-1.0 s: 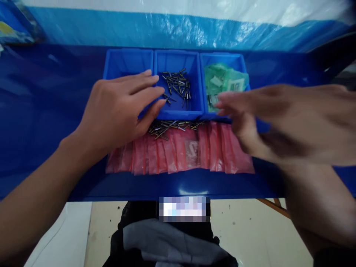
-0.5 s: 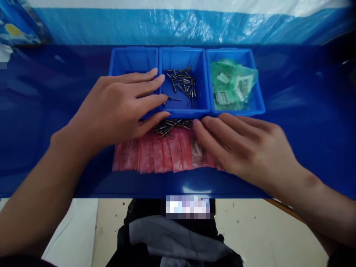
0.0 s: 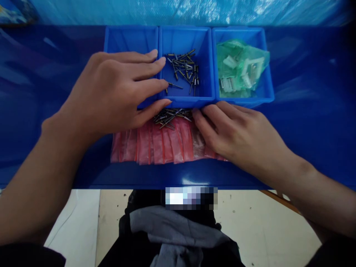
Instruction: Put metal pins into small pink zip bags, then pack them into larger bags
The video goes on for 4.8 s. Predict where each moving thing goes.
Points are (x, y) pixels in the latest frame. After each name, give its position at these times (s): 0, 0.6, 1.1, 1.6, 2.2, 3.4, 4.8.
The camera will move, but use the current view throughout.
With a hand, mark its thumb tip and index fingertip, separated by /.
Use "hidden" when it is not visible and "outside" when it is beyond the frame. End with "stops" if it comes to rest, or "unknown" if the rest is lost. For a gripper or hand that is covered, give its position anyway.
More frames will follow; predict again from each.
left hand: (165, 105)/(166, 86) (166, 96)/(177, 70) (174, 117)/(197, 98) unknown
right hand: (210, 120)/(197, 114) (197, 115)/(191, 115) (208, 111)/(204, 108) (216, 107)/(215, 113) (228, 106)/(221, 102) (197, 124)/(189, 117) (198, 120)/(188, 119)

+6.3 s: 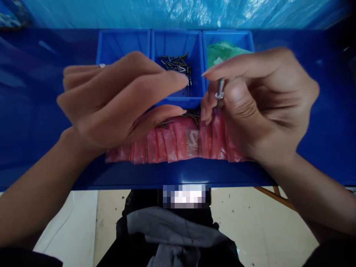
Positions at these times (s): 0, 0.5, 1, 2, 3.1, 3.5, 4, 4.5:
metal pin: (220, 94) (197, 107) (195, 101) hidden hidden hidden hidden hidden
metal pin: hidden hidden hidden hidden (184, 120) (190, 105) (187, 103) (187, 103)
left hand: (165, 119)/(184, 89) (170, 113)/(181, 101) unknown
right hand: (219, 94)/(211, 75) (202, 108)/(222, 88) (202, 111)/(214, 90) (210, 96)/(217, 56) (190, 122)/(191, 127) (202, 106)/(203, 95) (199, 116)/(210, 91) (199, 120)/(204, 92)

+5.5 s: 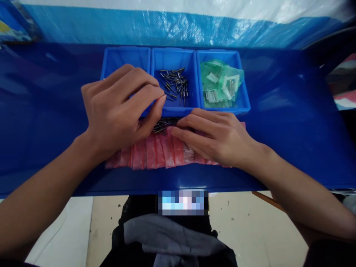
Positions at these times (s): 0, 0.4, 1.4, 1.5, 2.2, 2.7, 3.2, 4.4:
metal pin: hidden hidden hidden (183, 117) (183, 110) (181, 112) hidden hidden
left hand: (158, 102)/(159, 98) (159, 105)/(161, 101) (172, 124)/(180, 119) (170, 129)/(177, 126) (173, 112)/(170, 112) (173, 120)/(172, 109) (159, 99)/(161, 91) (178, 124)/(182, 112)
right hand: (182, 135)/(172, 130) (182, 134)/(174, 133) (189, 128)/(192, 94) (185, 131)/(191, 105) (194, 119)/(194, 104) (195, 123)/(200, 101) (198, 115)/(196, 69) (196, 118)/(186, 118)

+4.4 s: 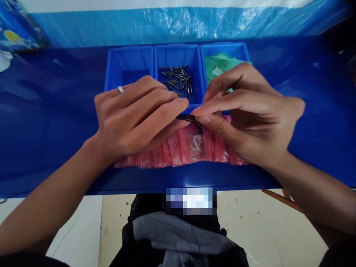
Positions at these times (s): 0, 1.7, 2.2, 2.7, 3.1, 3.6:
right hand: (203, 115)/(193, 116) (202, 120)/(207, 107) (201, 120)/(207, 109) (191, 130)/(180, 131) (194, 129)/(184, 124) (197, 120)/(182, 116)

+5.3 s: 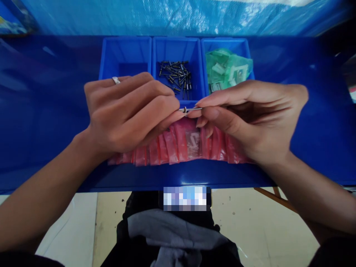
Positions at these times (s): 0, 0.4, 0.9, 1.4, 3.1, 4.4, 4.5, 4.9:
metal pin: hidden hidden hidden (186, 110) (187, 102) hidden hidden hidden
left hand: (171, 117)/(170, 110) (156, 84)/(156, 80) (158, 90)/(160, 87) (163, 96)/(163, 88) (179, 107)/(171, 101) (162, 95)/(167, 88) (163, 98)/(174, 82) (177, 115)/(181, 102)
right hand: (199, 113)/(196, 106) (206, 111)/(185, 105) (191, 125)/(180, 122) (192, 122)/(186, 122) (200, 109)/(199, 93) (186, 126)/(173, 125) (194, 113)/(179, 118) (197, 105)/(203, 101)

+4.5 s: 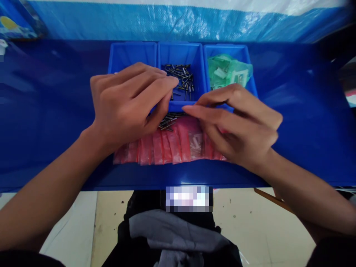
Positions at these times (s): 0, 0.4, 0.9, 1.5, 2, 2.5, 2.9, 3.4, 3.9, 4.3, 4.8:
metal pin: hidden (195, 105) (194, 107) (191, 109) (188, 101) hidden hidden hidden hidden hidden hidden
left hand: (168, 100)/(179, 85) (181, 116)/(185, 104) unknown
right hand: (198, 115)/(183, 119) (201, 107)/(207, 103) (200, 112)/(207, 103) (199, 114)/(205, 105) (200, 106)/(205, 96) (189, 125)/(177, 119) (189, 121)/(180, 117) (176, 127)/(170, 111) (204, 116)/(206, 113) (200, 113)/(201, 106) (201, 111)/(204, 102)

